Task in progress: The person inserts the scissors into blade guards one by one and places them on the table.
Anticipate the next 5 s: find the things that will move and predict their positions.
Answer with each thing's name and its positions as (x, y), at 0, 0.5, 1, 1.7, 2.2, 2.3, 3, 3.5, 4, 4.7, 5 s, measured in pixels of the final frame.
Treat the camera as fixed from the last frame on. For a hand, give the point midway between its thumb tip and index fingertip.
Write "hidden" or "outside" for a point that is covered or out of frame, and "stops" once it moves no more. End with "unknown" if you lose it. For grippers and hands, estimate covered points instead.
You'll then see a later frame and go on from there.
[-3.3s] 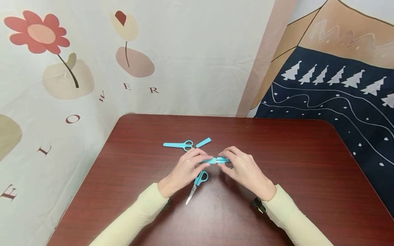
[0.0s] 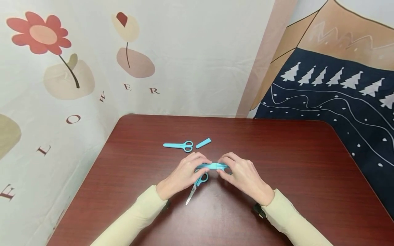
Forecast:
blue-handled scissors: (219, 166) (218, 166) (216, 165) (206, 163) (188, 160) (185, 159) (181, 157) stops
blue blade guard: (207, 166) (206, 166) (205, 165) (194, 161) (176, 157) (174, 157) (170, 155) (170, 157) (168, 156) stops
left hand: (205, 168) (205, 168) (205, 167) (192, 163) (174, 160) (172, 159) (169, 157) (165, 158) (166, 157) (162, 158) (160, 159)

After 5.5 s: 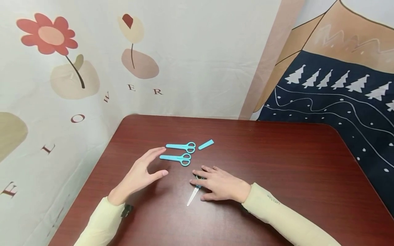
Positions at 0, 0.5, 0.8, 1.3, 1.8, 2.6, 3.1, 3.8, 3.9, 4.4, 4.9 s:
blue-handled scissors: (198, 188) (205, 188) (211, 190) (222, 182) (235, 177) (240, 177) (240, 177) (240, 177) (240, 177) (241, 176) (242, 175)
left hand: (161, 161) (168, 162) (174, 163) (187, 154) (200, 146) (206, 140) (206, 144) (205, 149) stops
right hand: (190, 191) (200, 191) (208, 190) (221, 184) (231, 180) (236, 179) stops

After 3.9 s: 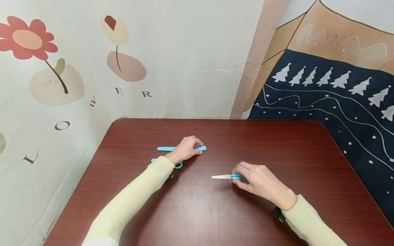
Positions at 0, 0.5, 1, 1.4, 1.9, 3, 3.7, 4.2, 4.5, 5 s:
blue-handled scissors: (232, 177) (234, 176) (235, 174) (235, 171) (233, 166) (229, 167) (227, 167) (225, 168) (224, 169) (221, 170)
blue blade guard: (200, 148) (200, 150) (202, 149) (202, 149) (197, 151) (197, 165) (198, 167) (200, 167) stops
left hand: (197, 150) (198, 151) (199, 151) (199, 151) (195, 153) (195, 167) (196, 168) (198, 169) stops
right hand: (229, 179) (230, 179) (231, 177) (231, 174) (230, 169) (225, 170) (222, 170) (221, 171) (220, 172) (217, 174)

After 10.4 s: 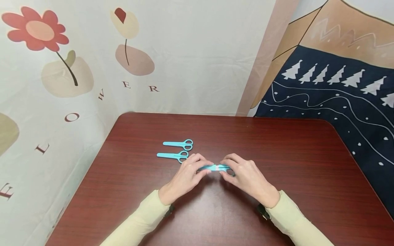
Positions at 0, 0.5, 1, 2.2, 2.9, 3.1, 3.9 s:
blue-handled scissors: (220, 167) (220, 167) (218, 168) (214, 171) (199, 170) (191, 170) (176, 171)
blue blade guard: (209, 167) (209, 167) (208, 168) (203, 170) (186, 169) (178, 169) (164, 170)
left hand: (207, 169) (207, 168) (208, 169) (202, 173) (184, 172) (177, 172) (162, 172)
right hand: (216, 169) (216, 169) (214, 170) (209, 172) (221, 162) (228, 160) (239, 158)

